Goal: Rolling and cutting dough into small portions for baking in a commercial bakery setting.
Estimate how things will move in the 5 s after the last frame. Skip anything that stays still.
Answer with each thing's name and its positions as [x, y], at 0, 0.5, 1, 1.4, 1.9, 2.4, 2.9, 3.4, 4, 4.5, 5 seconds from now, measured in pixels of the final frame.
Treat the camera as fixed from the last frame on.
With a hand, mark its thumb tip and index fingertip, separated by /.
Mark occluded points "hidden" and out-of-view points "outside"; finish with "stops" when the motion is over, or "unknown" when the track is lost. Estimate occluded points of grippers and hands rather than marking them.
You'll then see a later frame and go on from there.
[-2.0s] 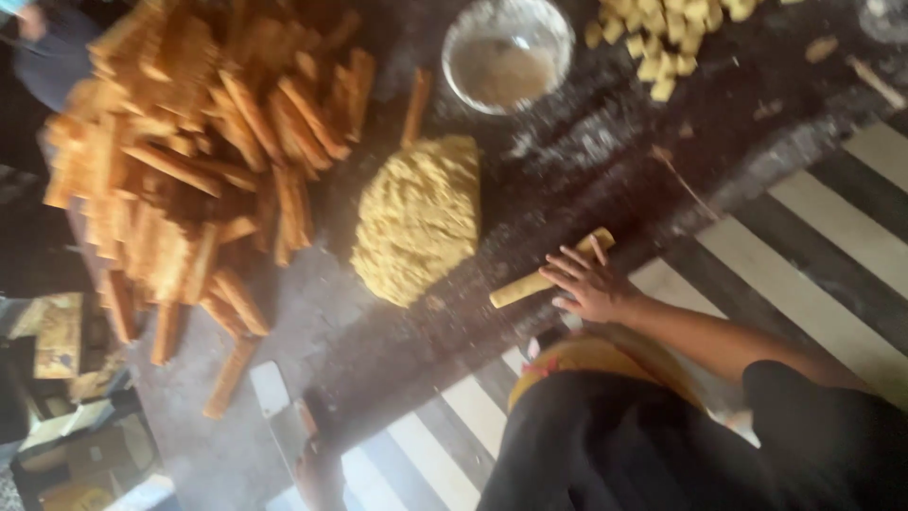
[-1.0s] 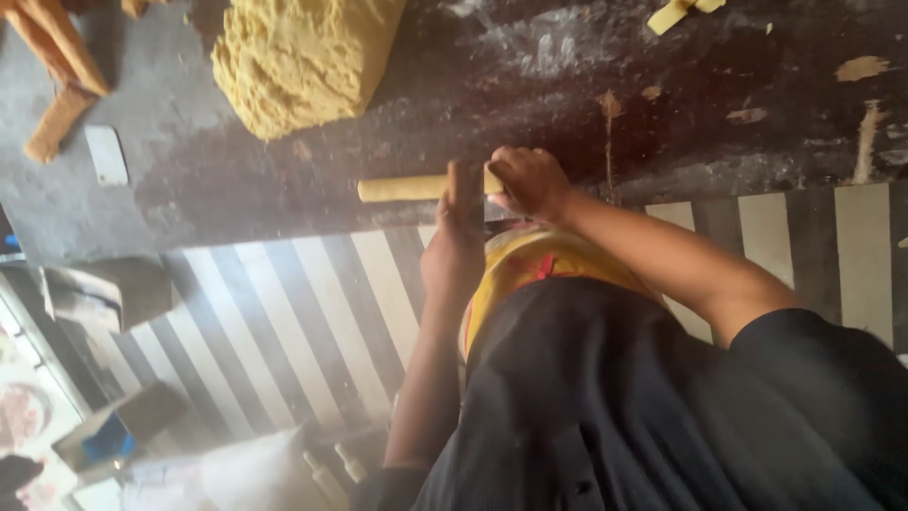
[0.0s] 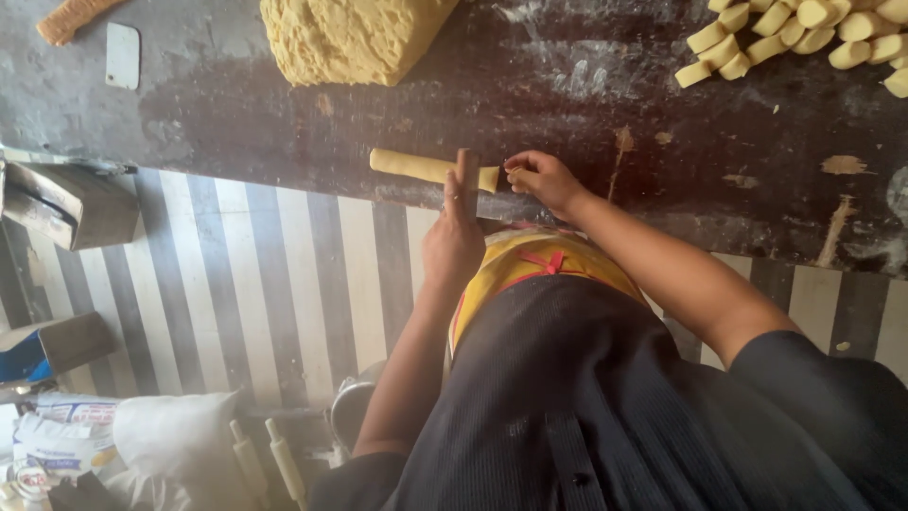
wood-handled metal dough scraper: [467, 182] [479, 163] [458, 186] [455, 165] [456, 213] [439, 177] [446, 170] [439, 173] [431, 161] [421, 155] [424, 176]
handful of cut dough pieces: [519, 179] [498, 180] [519, 196] [535, 207] hidden hidden hidden hidden hidden hidden hidden
handful of cut dough pieces: hidden hidden hidden hidden hidden hidden hidden [501, 177] [483, 167] [568, 159] [660, 150]
left hand: [467, 217]/[454, 161] [475, 202]/[461, 143] [456, 224]/[445, 162] [472, 197]/[454, 137] [459, 199]/[457, 160] [445, 188]/[420, 137] [448, 208]/[441, 141] [441, 216]/[429, 146] [433, 201]/[419, 138] [430, 193]/[412, 127] [419, 201]/[417, 143]
right hand: [509, 173]/[505, 165] [489, 186]/[498, 172] [470, 192]/[471, 161] [521, 175]/[509, 180] [792, 129]/[820, 108] [499, 191]/[514, 143] [471, 177]/[459, 151] [492, 174]/[488, 171] [477, 167]/[479, 169] [434, 179]/[448, 160] [695, 134]/[676, 121]

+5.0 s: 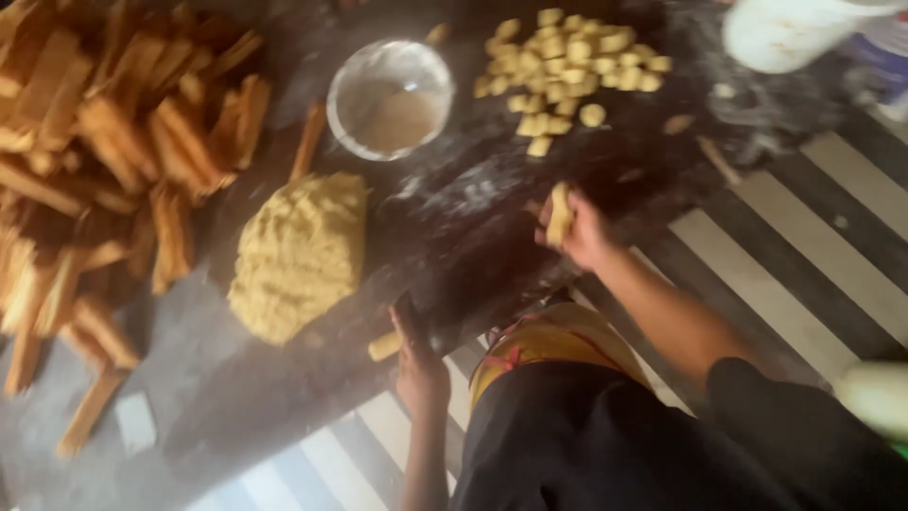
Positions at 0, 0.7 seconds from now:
wood-handled metal dough scraper: [411, 329] [433, 337]
handful of cut dough pieces: [559, 214] [618, 145]
left hand: [419, 352]/[394, 308] [420, 338]/[409, 322]
right hand: [571, 193]/[555, 193] [656, 185]/[627, 168]

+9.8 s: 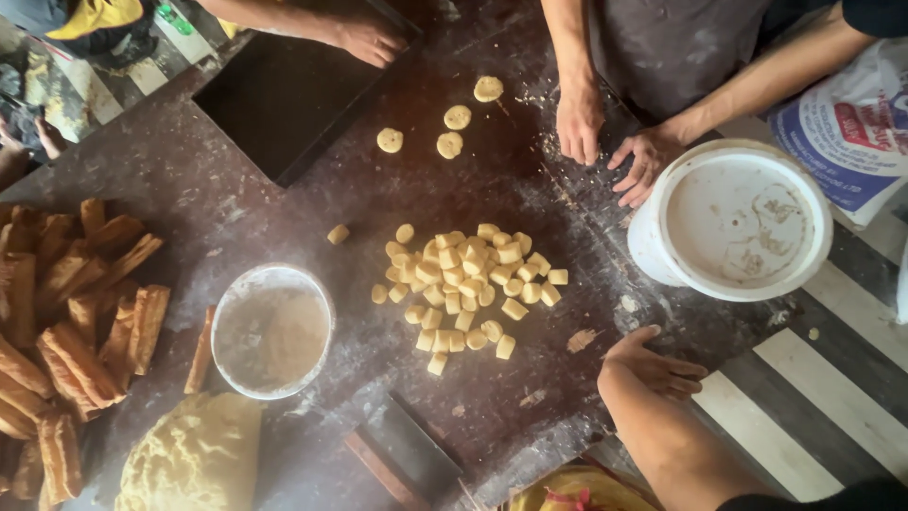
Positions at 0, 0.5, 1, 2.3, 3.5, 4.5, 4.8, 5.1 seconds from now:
wood-handled metal dough scraper: [403, 453] [403, 453] [403, 453] [416, 467] outside outside outside outside
right hand: [654, 328]/[709, 375] [646, 330]/[699, 376] [643, 331]/[697, 376] [631, 303]/[686, 336] outside outside outside outside

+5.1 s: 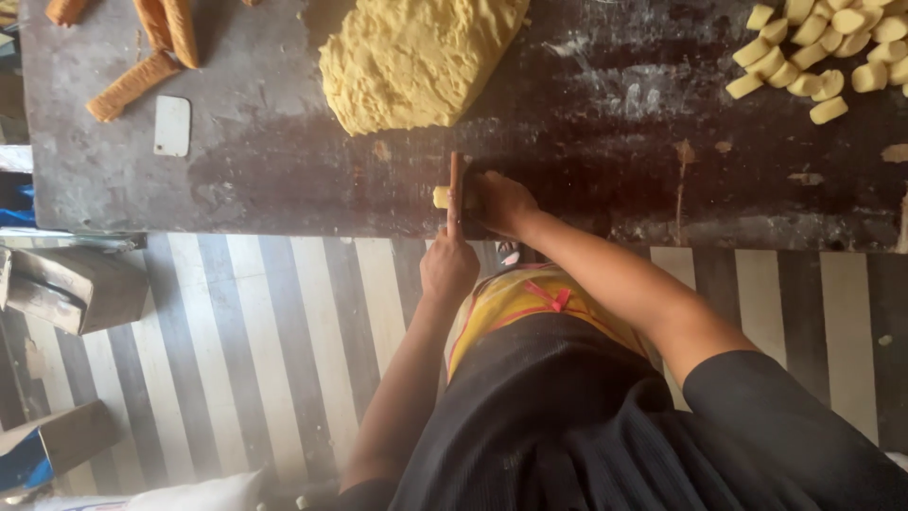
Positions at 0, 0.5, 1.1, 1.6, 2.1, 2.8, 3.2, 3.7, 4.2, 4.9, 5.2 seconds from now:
wood-handled metal dough scraper: [458, 193] [438, 204] [423, 215] [431, 211] [455, 179] [457, 231] [442, 238] [428, 219] [319, 235] [235, 198] [253, 207]
handful of cut dough pieces: [476, 191] [476, 193] [489, 192] [460, 201] [483, 190] outside [891, 87] hidden hidden hidden hidden
small dough scrap: hidden hidden hidden hidden hidden hidden hidden [417, 207] [396, 227] [342, 170] hidden
left hand: [459, 248]/[446, 195] [439, 258]/[423, 200] [433, 261]/[408, 218] [432, 270]/[421, 215] [458, 231]/[446, 179] [467, 256]/[431, 219] [458, 260]/[414, 234] [423, 269]/[415, 233] [348, 270]/[327, 266] [259, 228]/[221, 226] [270, 236]/[234, 229]
right hand: [468, 199]/[469, 188] [466, 187]/[468, 188] [488, 185]/[481, 195] [447, 208]/[449, 189] [468, 192]/[474, 183] outside [819, 140]/[837, 111] [603, 229]/[617, 182] [455, 233]/[443, 203] [333, 178]/[329, 171] [327, 148]/[306, 100]

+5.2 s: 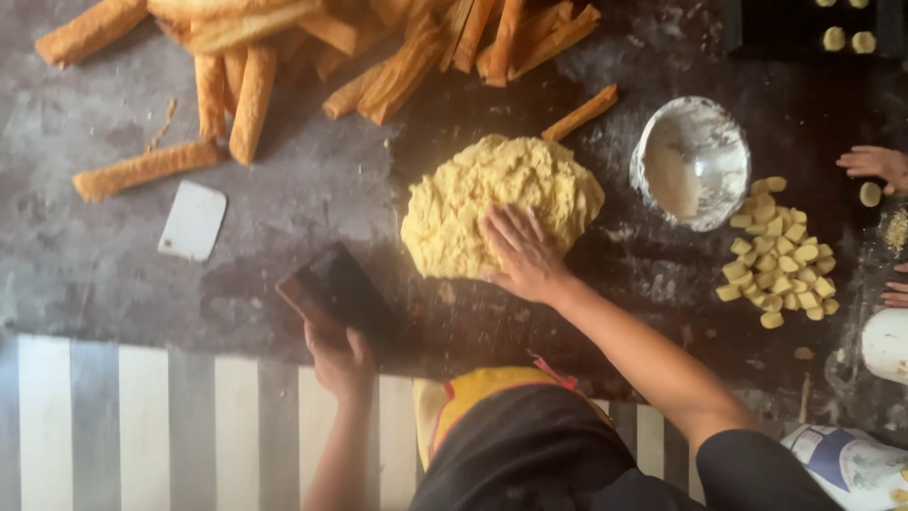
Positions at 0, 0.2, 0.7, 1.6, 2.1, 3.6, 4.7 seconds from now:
wood-handled metal dough scraper: [333, 295] [330, 295] [335, 295] [373, 323] [379, 316] [496, 213] [553, 245]
large yellow dough mound: [499, 207] [499, 207] [499, 207] [499, 207] [528, 210] [568, 172] [578, 152]
thin baked pastry stick: [580, 112] [580, 112] [585, 104] [425, 67] [470, 58] stops
thick slab of yellow dough: hidden hidden hidden hidden hidden [534, 250] [511, 257]
left hand: [355, 332]/[305, 321] [351, 328]/[303, 317] [344, 324]/[301, 312] [384, 356]/[342, 343] [387, 347]/[345, 338] [473, 212]/[471, 213] [535, 243]/[538, 233]
right hand: [487, 262]/[488, 217] [535, 176]/[540, 140] [565, 102]/[571, 95] [431, 119]/[426, 78] [428, 226]/[436, 183] [490, 308]/[479, 285] [481, 292]/[477, 288]

